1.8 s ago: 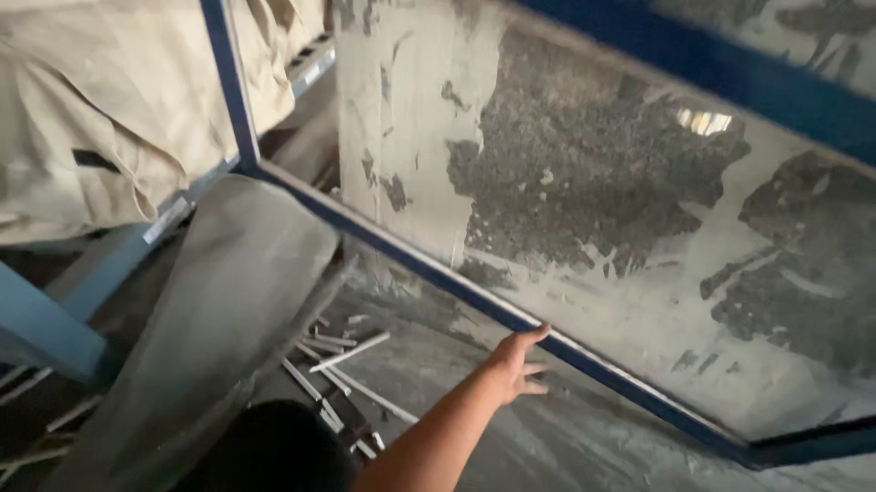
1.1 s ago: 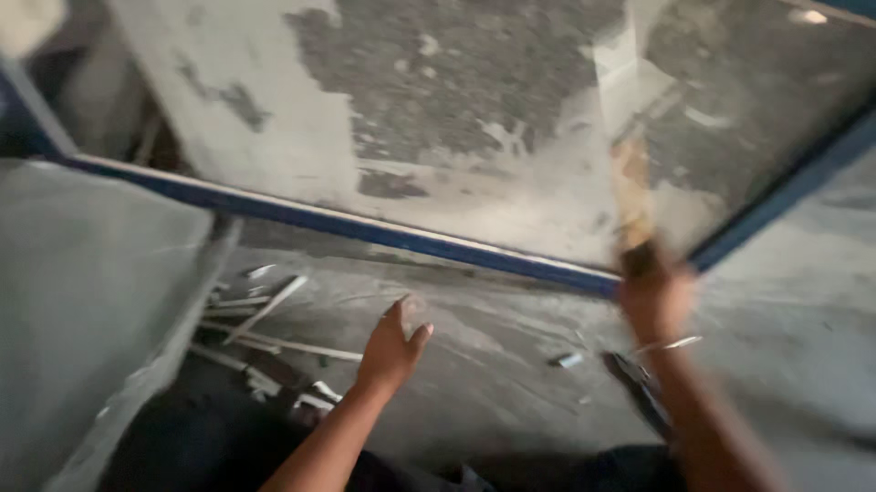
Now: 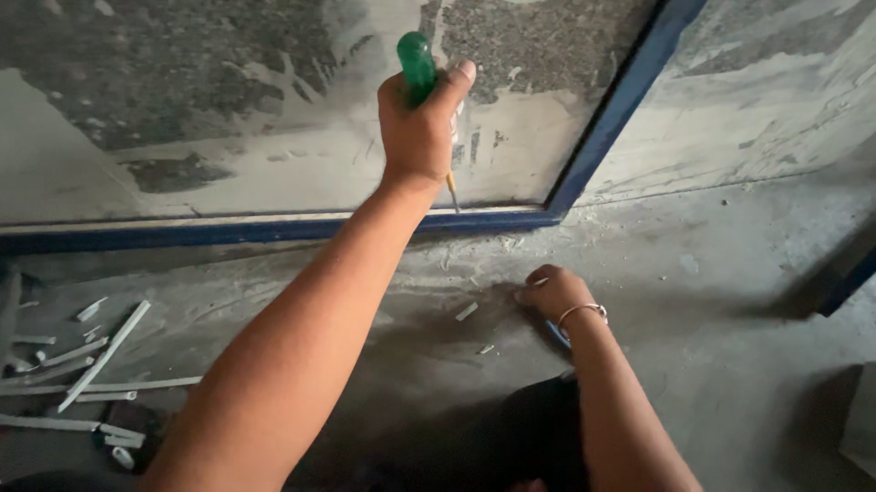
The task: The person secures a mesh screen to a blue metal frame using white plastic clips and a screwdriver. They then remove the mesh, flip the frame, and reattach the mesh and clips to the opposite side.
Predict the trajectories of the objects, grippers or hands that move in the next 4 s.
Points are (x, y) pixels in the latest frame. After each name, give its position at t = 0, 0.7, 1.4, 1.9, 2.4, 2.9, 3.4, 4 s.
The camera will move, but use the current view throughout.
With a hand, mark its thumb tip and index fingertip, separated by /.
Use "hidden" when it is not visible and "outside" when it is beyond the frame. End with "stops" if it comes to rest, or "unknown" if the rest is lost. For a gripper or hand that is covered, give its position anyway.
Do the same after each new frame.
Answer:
green-handled screwdriver: (431, 116) (448, 124) (472, 129) (525, 157) (517, 134) (507, 115) (501, 112) (492, 105)
blue-handled pliers: (550, 328) (550, 328) (546, 327) outside (610, 86) (652, 41) (615, 60) (585, 76)
left hand: (466, 65)/(451, 107) (489, 90)/(473, 120) (526, 106)/(504, 134) (572, 144)/(548, 157) (555, 126)/(531, 146) (546, 99)/(523, 124) (541, 95)/(517, 122) (533, 84)/(508, 116)
right hand: (517, 297)/(531, 282) (519, 288)/(533, 276) (551, 327)/(562, 313) (829, 118)/(806, 130) (686, 115)/(703, 118) (702, 72)/(721, 80) outside (618, 130)/(632, 117)

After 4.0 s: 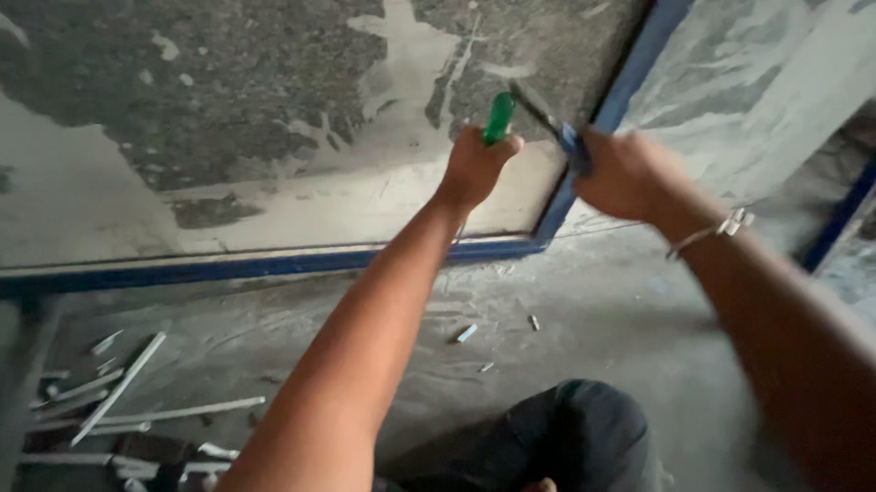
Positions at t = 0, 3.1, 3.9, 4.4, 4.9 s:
green-handled screwdriver: (486, 154) (542, 287) (540, 280) (541, 288) (541, 288)
blue-handled pliers: (561, 133) hidden (555, 317) stops
right hand: (590, 174)/(600, 164) (557, 307)/(548, 283) (548, 292)/(546, 273) (455, 258)/(449, 255) (421, 245)/(415, 242)

